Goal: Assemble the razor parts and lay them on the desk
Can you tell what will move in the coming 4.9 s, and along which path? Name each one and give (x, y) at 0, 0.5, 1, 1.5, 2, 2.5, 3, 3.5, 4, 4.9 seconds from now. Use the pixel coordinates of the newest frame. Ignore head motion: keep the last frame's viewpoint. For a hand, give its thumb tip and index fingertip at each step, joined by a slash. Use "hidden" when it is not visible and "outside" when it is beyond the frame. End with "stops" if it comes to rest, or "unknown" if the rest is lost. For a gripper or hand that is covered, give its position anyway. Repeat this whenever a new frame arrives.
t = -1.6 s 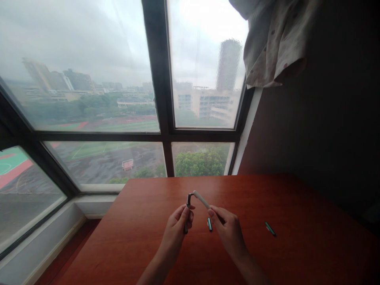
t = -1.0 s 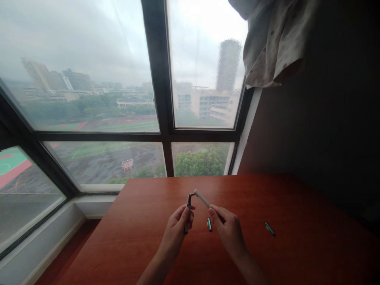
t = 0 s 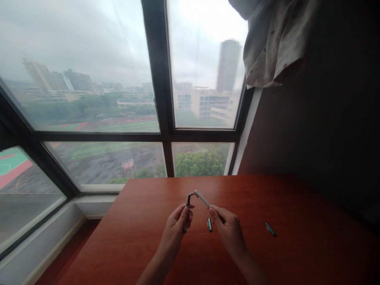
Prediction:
metal razor handle: (187, 211) (184, 208) stops
left hand: (190, 208)/(194, 209) (190, 209)/(193, 205) (188, 209)/(190, 205) (188, 209)/(191, 207) (187, 209)/(190, 206) (187, 207)/(189, 204) stops

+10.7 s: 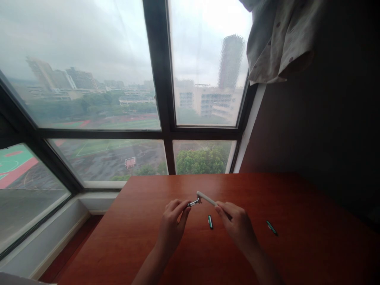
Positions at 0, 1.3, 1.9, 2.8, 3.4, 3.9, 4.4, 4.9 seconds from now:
right hand: (218, 207)/(214, 208) (217, 207)/(211, 208) (217, 207)/(212, 210) (217, 208)/(213, 210) (218, 207)/(213, 208) (215, 208)/(210, 209) (212, 210)/(207, 213) (214, 209)/(207, 211)

